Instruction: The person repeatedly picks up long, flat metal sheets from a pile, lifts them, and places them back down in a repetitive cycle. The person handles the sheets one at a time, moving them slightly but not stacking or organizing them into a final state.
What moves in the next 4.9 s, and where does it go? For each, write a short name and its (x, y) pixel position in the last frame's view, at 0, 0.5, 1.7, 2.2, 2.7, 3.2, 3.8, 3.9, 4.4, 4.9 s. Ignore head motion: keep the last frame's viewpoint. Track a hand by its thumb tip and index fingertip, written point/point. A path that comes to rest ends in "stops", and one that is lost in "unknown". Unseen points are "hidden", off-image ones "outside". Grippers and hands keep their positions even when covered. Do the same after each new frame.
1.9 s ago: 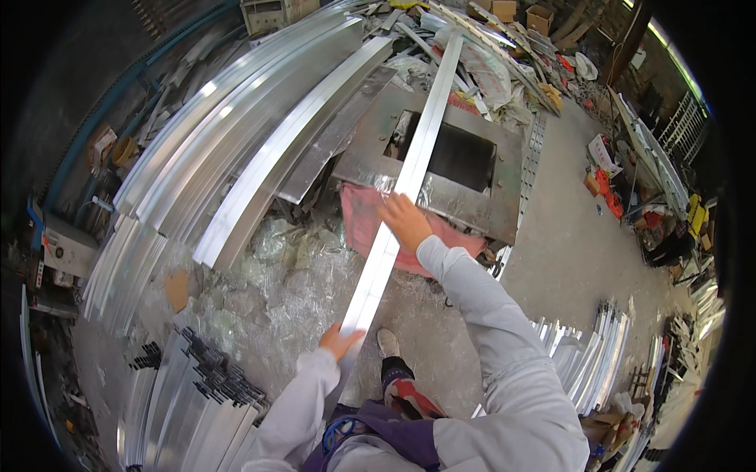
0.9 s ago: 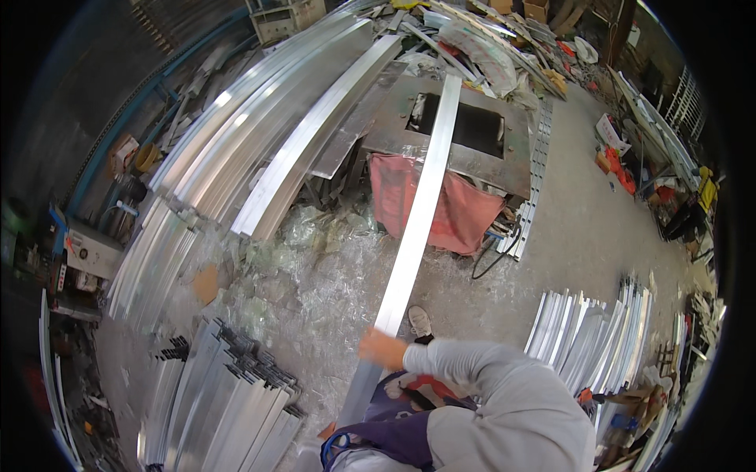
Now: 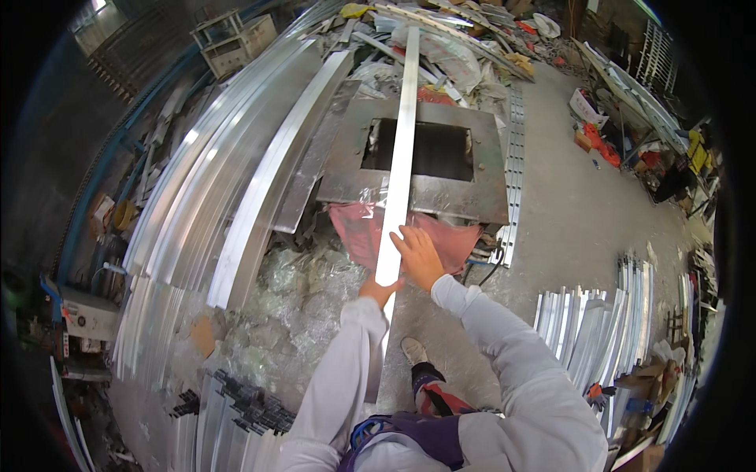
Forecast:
pair of long silver aluminum bars: (396, 212) (392, 224) (375, 233) (389, 208) (387, 328) (386, 326) (403, 244) (402, 246) (395, 302) (391, 323)
left hand: (395, 284)/(383, 277) (391, 312)/(380, 301) (380, 320)/(363, 308) (390, 273)/(378, 266) outside/(351, 466) (348, 426)/(378, 430) (373, 335)/(372, 336) (379, 338)/(372, 336) (379, 419)/(378, 406) outside/(360, 465)
right hand: (399, 257)/(389, 236) (400, 245)/(384, 229) (395, 288)/(386, 272) (404, 299)/(413, 285) (360, 376)/(380, 357) (391, 343)/(373, 338) (409, 230)/(403, 231) (408, 234)/(405, 234) (398, 317)/(399, 314) (387, 393)/(386, 385)

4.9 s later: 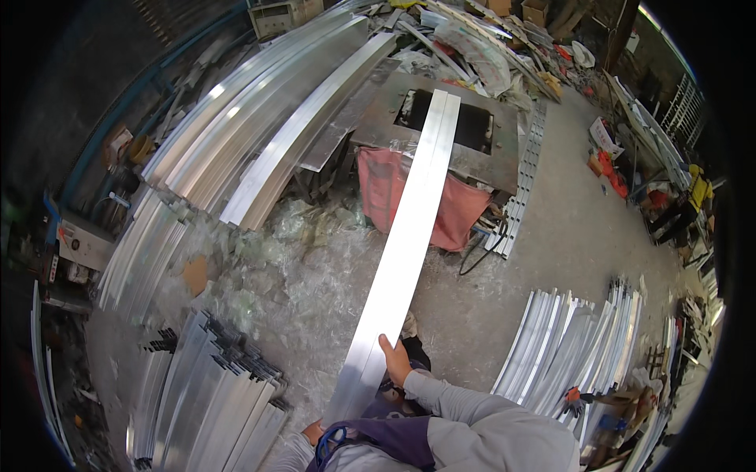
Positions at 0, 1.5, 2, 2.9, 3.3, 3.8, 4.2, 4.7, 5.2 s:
pair of long silver aluminum bars: (396, 274) (395, 285) (421, 217) (419, 177) (408, 257) (411, 264) (432, 173) (427, 154) (404, 247)
left hand: (334, 433)/(333, 425) (322, 455)/(318, 446) (380, 347)/(373, 334) (405, 237)/(401, 227) (355, 404)/(348, 390) (348, 423)/(342, 413) (412, 238)/(406, 224) (419, 190)/(412, 177) (351, 392)/(348, 379)
right hand: (382, 336)/(381, 332) (349, 354)/(346, 328) (414, 220)/(421, 196) (416, 198)/(418, 176) (378, 290)/(375, 266) (374, 311)/(369, 288) (419, 204)/(420, 185) (420, 168)/(421, 152) (376, 283)/(376, 258)

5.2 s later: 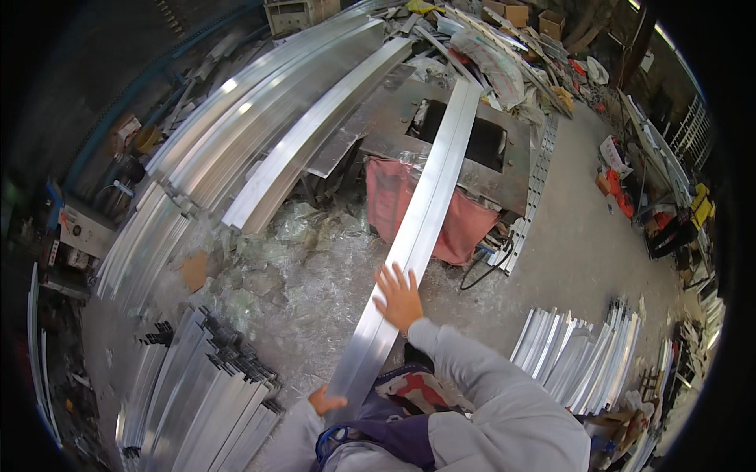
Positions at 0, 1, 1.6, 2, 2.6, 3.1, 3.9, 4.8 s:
pair of long silver aluminum bars: (405, 262) (432, 196) (417, 207) (380, 284) (345, 271) (273, 414) (433, 207) (403, 281)
left hand: (343, 403)/(341, 389) (398, 269)/(390, 257) (396, 296)/(388, 266) (316, 445)/(313, 423) (300, 419)/(293, 403) (241, 463)/(225, 445) (400, 321)/(389, 313) (340, 433)/(335, 424)
right hand: (374, 298)/(376, 273) (426, 214)/(432, 205) (405, 223)/(422, 214) (420, 263)/(390, 260) (331, 279)/(344, 246) (312, 418)/(291, 374) (441, 222)/(417, 208) (365, 358)/(357, 355)

